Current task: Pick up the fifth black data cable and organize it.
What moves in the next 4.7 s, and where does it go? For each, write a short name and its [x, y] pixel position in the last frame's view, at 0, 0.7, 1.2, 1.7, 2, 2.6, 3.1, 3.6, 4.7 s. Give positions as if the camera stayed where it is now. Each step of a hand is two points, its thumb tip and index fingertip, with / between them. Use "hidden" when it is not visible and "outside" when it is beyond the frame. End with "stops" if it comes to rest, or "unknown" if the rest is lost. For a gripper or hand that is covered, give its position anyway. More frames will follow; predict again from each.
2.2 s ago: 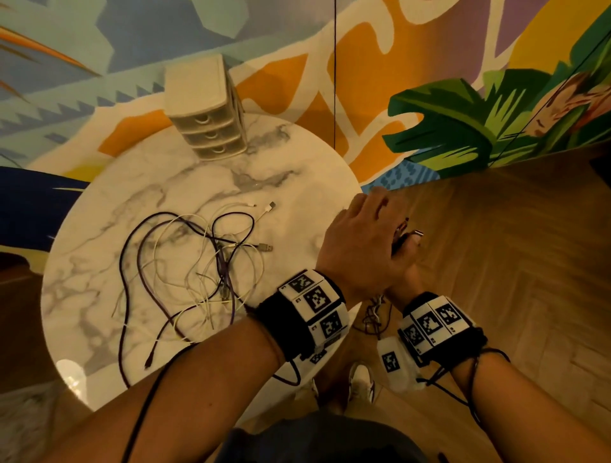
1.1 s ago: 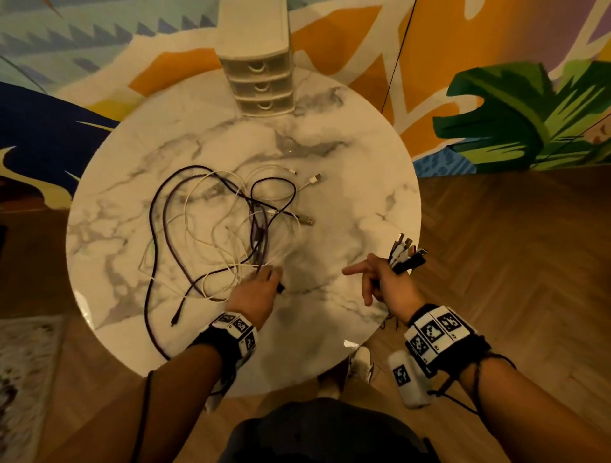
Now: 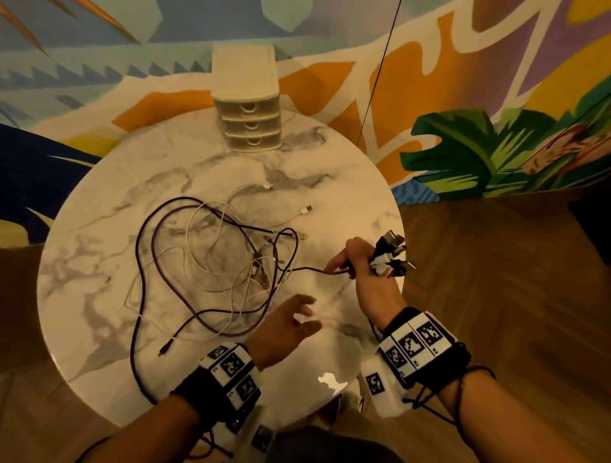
bundle of black and white cables: [384, 260] [424, 260] [491, 261] [385, 243] [403, 249] [469, 231] [383, 261] [425, 242] outside
thin black data cable: [282, 263] [309, 284] [336, 256] [339, 259] [315, 238] [335, 224] [349, 254] [373, 256] hidden
left hand: [318, 321]/[317, 302] [348, 326]/[349, 305] [265, 252]/[269, 249] [349, 282]/[351, 277] [256, 220]/[259, 218] [227, 241]/[228, 244] [302, 278]/[302, 278] [248, 223]/[247, 232] outside
right hand: [354, 235]/[333, 267] [388, 236]/[375, 277] [463, 217]/[448, 265] [352, 239]/[340, 257] [371, 236]/[368, 268] [444, 203]/[422, 236] [348, 262]/[329, 268] [398, 231]/[375, 248] outside

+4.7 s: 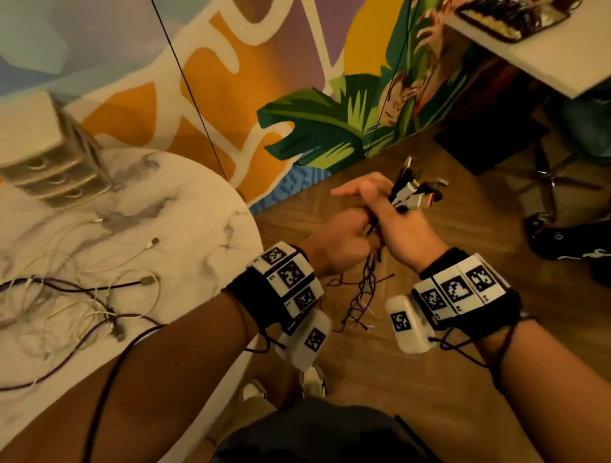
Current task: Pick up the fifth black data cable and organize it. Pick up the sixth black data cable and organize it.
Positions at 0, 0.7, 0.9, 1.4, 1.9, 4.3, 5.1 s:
bundle of black and white cables: [399, 199] [370, 173] [333, 154] [318, 142] [352, 166] [290, 272] [253, 307]
left hand: [394, 234]/[397, 215] [373, 161]/[358, 176] [340, 126]/[310, 139] [313, 103]/[284, 109] [358, 130]/[326, 150] [248, 283]/[239, 273] [187, 345]/[175, 359]
right hand: [365, 178]/[338, 193] [334, 258]/[346, 266] [343, 271]/[348, 281] [355, 266]/[364, 281] [358, 291]/[365, 283] [266, 267]/[263, 300] [231, 322]/[216, 340]

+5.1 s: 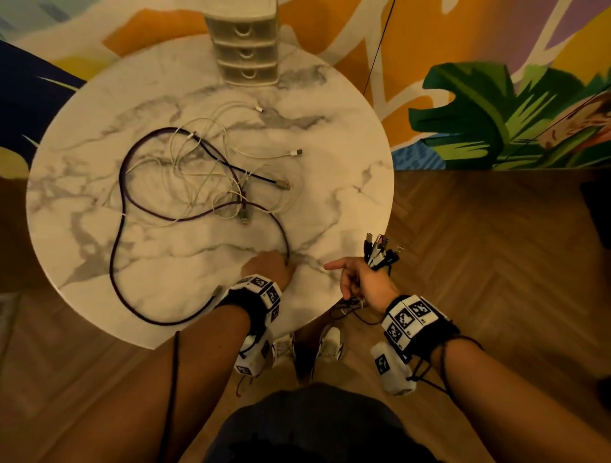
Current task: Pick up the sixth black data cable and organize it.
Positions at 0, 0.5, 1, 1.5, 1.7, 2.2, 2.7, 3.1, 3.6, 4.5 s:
bundle of black and white cables: [377, 258] [352, 224] [338, 246] [360, 192] [354, 204] [360, 229] [311, 211] [348, 186] [319, 207] [314, 220]
dark purplish braided data cable: [148, 212] [188, 203] [277, 170] [308, 189] [317, 208] [320, 234] [283, 216] [301, 193] [296, 220] [283, 229]
left hand: [297, 257]/[277, 262] [322, 298]/[305, 297] [284, 161]/[304, 169] [315, 254]/[326, 251] [265, 180]/[273, 179] [224, 152]/[234, 159] [275, 197]/[278, 203] [233, 181]/[240, 189] [235, 218]/[241, 225] [220, 192]/[223, 196]
right hand: [351, 260]/[329, 268] [325, 224]/[313, 247] [313, 241]/[309, 265] [335, 187]/[322, 206] [328, 202]/[320, 225] [339, 232]/[335, 253] [291, 213]/[291, 237] [329, 185]/[333, 209] [309, 206]/[311, 207] [305, 223]/[306, 236]

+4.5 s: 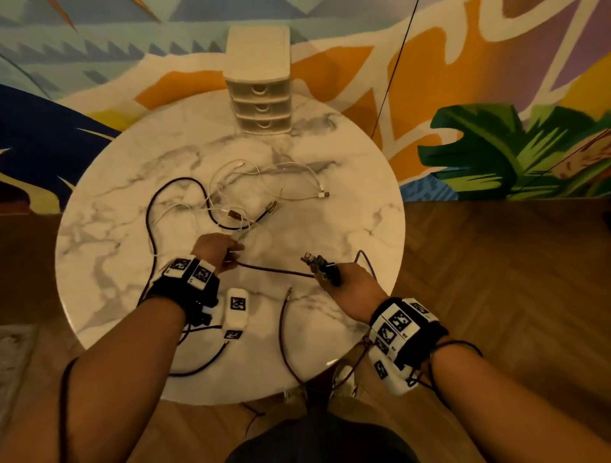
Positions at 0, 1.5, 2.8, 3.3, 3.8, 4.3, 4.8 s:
bundle of black and white cables: [327, 270] [416, 244] [461, 243] outside outside outside [591, 204]
dark purplish braided data cable: [296, 273] [394, 258] [366, 321] [601, 97] [473, 279] hidden hidden
left hand: [236, 239]/[238, 243] [429, 210]/[441, 204] [418, 232]/[420, 223] [607, 130]/outside [421, 304]/[421, 304] [602, 293]/[604, 285] outside
right hand: [317, 273]/[318, 286] [370, 229]/[382, 247] [429, 220]/[417, 269] [604, 214]/[527, 236] outside/[592, 288] outside [474, 268]/[485, 286]

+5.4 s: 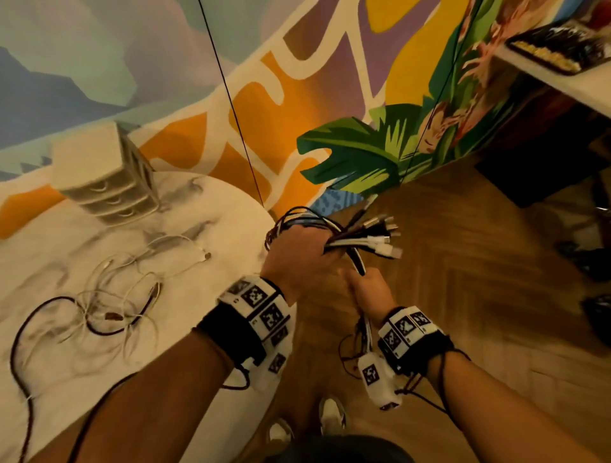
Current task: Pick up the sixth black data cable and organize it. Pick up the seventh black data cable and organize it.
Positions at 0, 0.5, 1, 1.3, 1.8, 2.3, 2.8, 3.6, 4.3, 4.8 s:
bundle of black and white cables: [339, 239] [347, 232] [310, 181] [298, 166] [320, 212] [293, 216] [305, 206] [358, 252] [322, 287] [269, 316]
thick black data cable: [13, 353] [13, 353] [13, 353] [13, 353] [13, 353] [13, 353] [13, 353] [13, 353] [13, 353] outside
left hand: [345, 238]/[333, 247] [363, 231]/[348, 247] [316, 165]/[313, 182] [304, 148]/[305, 157] [333, 207]/[334, 215] [301, 213]/[301, 228] [295, 188]/[294, 214] [357, 290]/[365, 276] [331, 291]/[322, 267] outside/[133, 453]
right hand: [340, 269]/[353, 285] [335, 278]/[348, 291] [357, 302]/[366, 313] [360, 318]/[370, 327] [337, 291]/[325, 237] [350, 302]/[349, 260] [354, 257]/[363, 275] [324, 248]/[305, 273] [297, 303]/[284, 298] [245, 323]/[214, 348]

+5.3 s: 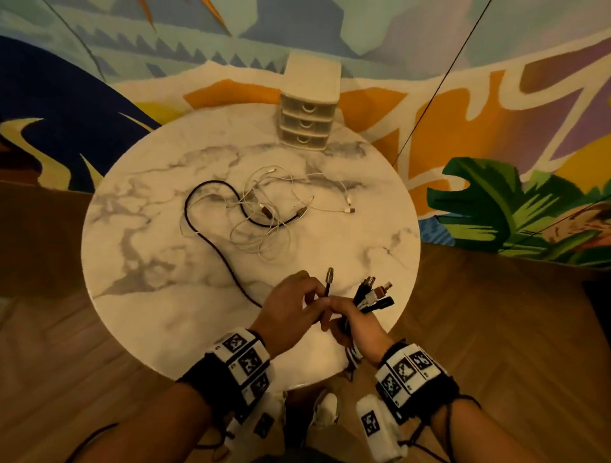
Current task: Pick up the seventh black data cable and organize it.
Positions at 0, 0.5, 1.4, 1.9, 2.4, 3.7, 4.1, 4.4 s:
bundle of black and white cables: [365, 300] [442, 277] [423, 242] [351, 245] [431, 228] [438, 232] [499, 225] [529, 240]
thick black data cable: [196, 231] [242, 274] [295, 254] [347, 315] [377, 256] [412, 341] [377, 341] [378, 343]
left hand: [328, 297]/[324, 299] [228, 279]/[221, 288] [214, 255]/[208, 272] [312, 248]/[301, 256] [263, 224]/[255, 235] [437, 208]/[439, 222] [326, 259]/[329, 247] [350, 270]/[344, 255]
right hand: [329, 296]/[323, 320] [415, 266]/[395, 269] [402, 232]/[384, 248] [328, 245]/[333, 273] [412, 211]/[396, 211] [393, 231]/[402, 251] [456, 203]/[438, 233] [480, 213]/[480, 247]

